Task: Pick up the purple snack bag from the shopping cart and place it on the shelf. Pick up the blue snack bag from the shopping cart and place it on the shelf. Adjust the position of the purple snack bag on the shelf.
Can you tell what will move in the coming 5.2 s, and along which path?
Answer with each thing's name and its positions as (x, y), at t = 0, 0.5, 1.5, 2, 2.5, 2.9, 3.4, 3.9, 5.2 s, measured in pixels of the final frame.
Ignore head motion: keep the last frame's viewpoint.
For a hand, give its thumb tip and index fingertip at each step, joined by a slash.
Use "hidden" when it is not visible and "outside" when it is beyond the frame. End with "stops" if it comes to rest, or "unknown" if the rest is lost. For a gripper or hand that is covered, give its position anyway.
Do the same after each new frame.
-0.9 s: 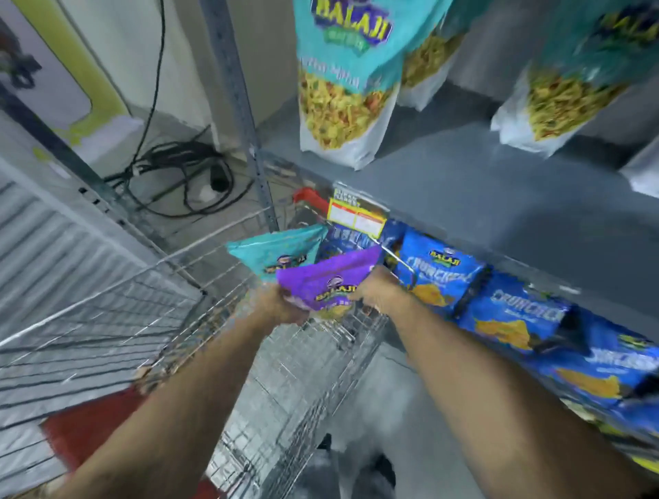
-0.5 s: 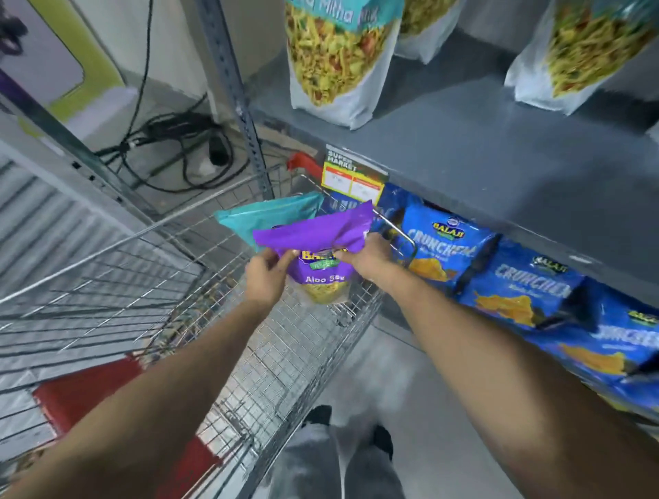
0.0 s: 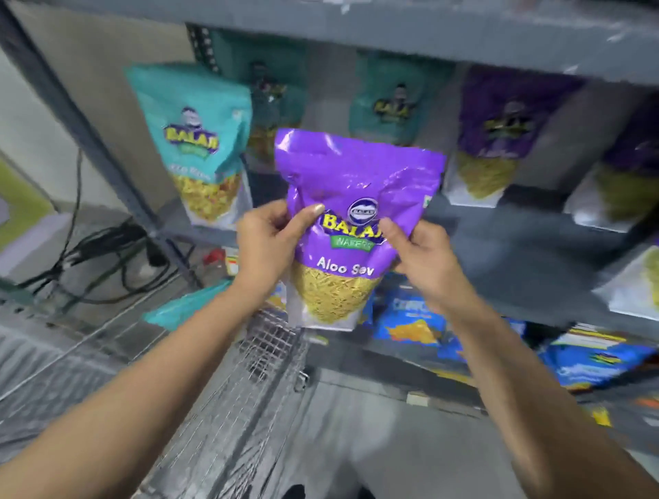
purple Balaji Aloo Sev snack bag: (345, 228) (521, 199) hidden hidden (528, 183) (528, 183) (528, 183) (528, 183) (522, 201)
teal-blue Balaji Khatta Mitha snack bag: (187, 307) (187, 307) (195, 317) (174, 314) (325, 166) (362, 163) (372, 165) (362, 175) (361, 174)
left hand: (317, 209)/(308, 236) (507, 170)/(493, 178) (189, 337)/(184, 336) (160, 293)/(152, 309) (305, 141)/(256, 157) (342, 89)/(339, 91) (345, 232)/(340, 204) (335, 242)/(332, 216) (480, 264)/(461, 256)
right hand: (378, 217)/(379, 238) (560, 175)/(566, 201) (210, 323)/(225, 307) (195, 287)/(220, 299) (359, 144)/(372, 167) (418, 118)/(421, 120) (359, 233)/(382, 211) (347, 249)/(372, 218) (499, 265)/(516, 252)

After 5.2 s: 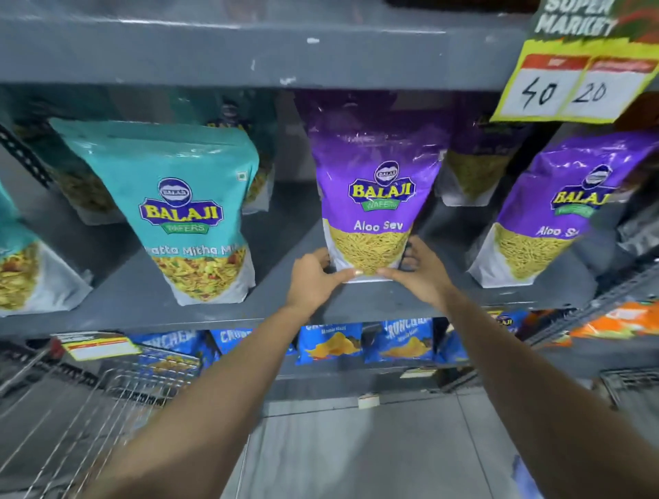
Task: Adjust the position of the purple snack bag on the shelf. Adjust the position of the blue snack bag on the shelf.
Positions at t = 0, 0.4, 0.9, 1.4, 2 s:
left hand: (359, 274)/(342, 269) (368, 265)/(341, 245) (353, 203)/(333, 186) (365, 282)/(348, 252) (196, 309)/(152, 308)
right hand: (376, 272)/(393, 251) (391, 248)/(419, 217) (423, 191)/(435, 177) (382, 287)/(397, 256) (246, 313)/(267, 273)

